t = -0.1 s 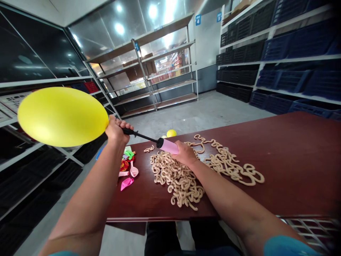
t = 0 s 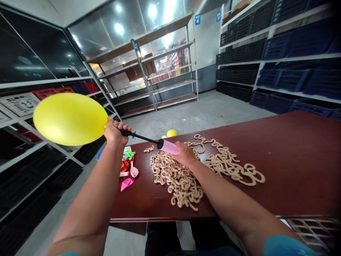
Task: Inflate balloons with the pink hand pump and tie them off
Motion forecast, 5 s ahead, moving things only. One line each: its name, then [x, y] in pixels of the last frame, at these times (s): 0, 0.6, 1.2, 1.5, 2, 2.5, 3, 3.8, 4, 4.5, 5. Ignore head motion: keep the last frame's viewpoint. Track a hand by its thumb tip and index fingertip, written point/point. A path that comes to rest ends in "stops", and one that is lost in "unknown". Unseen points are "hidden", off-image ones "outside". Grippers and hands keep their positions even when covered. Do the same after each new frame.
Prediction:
yellow balloon: [70, 119] [94, 121] [99, 126] [93, 128] [78, 121] [86, 120] [85, 122] [65, 120] [99, 119] [65, 118] [112, 128]
left hand: [111, 115]/[115, 127] [129, 122]/[133, 133] [134, 124]/[139, 135] [131, 124]/[135, 136] [119, 117]/[124, 129] [128, 120]/[133, 131] [127, 120]/[132, 131] [113, 114]/[118, 126] [137, 122]/[142, 132] [113, 116]/[120, 127] [141, 128]/[146, 137]

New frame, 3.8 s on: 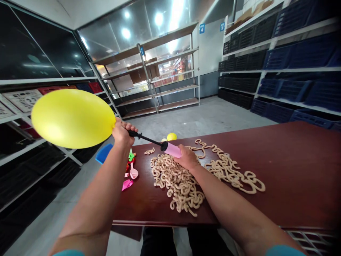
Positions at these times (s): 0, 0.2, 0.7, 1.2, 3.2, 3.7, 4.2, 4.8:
yellow balloon: [74, 118] [105, 119] [73, 117] [116, 128] [150, 138] [191, 126] [163, 132] [133, 133]
pink hand pump: [171, 149] [171, 150] [169, 149] [171, 150] [205, 163] stops
left hand: [118, 115]/[123, 127] [141, 123]/[145, 134] [118, 117]/[124, 128] [144, 129]/[149, 139] [165, 156]/[164, 157] [175, 159]/[174, 163] [153, 152]/[153, 153] [146, 150]/[146, 154]
right hand: [175, 156]/[177, 150] [174, 157]/[176, 150] [176, 155]/[176, 150] [176, 156]/[177, 150] [166, 167]/[163, 158] [173, 153]/[166, 154] [169, 155]/[169, 152] [171, 161]/[168, 162]

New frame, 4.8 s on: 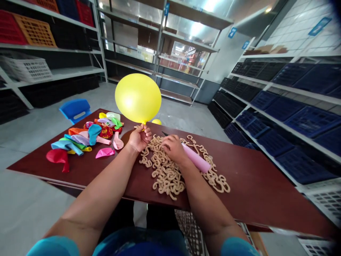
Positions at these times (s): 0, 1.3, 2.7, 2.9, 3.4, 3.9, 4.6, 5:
yellow balloon: [138, 98] [153, 115] [154, 114] [152, 115] [168, 112] [167, 107] [159, 116] [156, 116]
left hand: [145, 125]/[144, 128] [154, 130]/[155, 136] unknown
right hand: [165, 145]/[162, 145] [160, 138]/[157, 138] [163, 125]/[160, 133] [157, 134]/[155, 134] unknown

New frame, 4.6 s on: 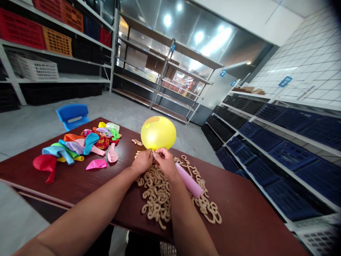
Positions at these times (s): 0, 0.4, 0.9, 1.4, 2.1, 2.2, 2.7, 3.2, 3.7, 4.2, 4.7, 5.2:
yellow balloon: [158, 133] [155, 133] [154, 133] [154, 133] [153, 133] [152, 135] [150, 136] [152, 130] [157, 131] hidden hidden hidden
left hand: [152, 153]/[152, 157] [154, 152]/[154, 157] [152, 150]/[152, 156] [152, 151]/[153, 157] [157, 153]/[155, 160] [160, 155]/[156, 163] [160, 161]/[154, 161] [161, 156]/[158, 160] [158, 144]/[156, 149] unknown

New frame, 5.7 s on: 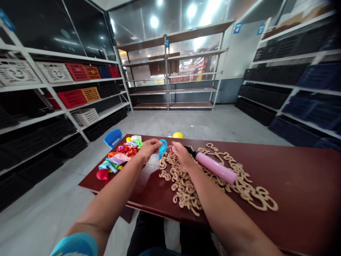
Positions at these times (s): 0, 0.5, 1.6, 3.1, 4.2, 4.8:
pink hand pump: [213, 166] [213, 166] [198, 161] [175, 151] [180, 145] [184, 145]
blue balloon: [163, 147] [174, 145] [151, 144] [141, 149] [127, 117] [148, 115]
left hand: [163, 143]/[160, 145] [178, 152]/[178, 148] [160, 143]/[158, 140] [147, 138]/[150, 144] [137, 113]/[138, 124] [156, 114]/[156, 125]
right hand: [172, 147]/[171, 142] [178, 144]/[178, 143] [204, 171]/[205, 159] [182, 158]/[182, 147] [185, 152]/[189, 147] [188, 153]/[192, 147]

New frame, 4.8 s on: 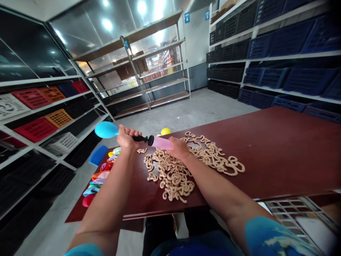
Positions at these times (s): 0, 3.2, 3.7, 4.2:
blue balloon: [107, 129] hidden hidden [125, 134]

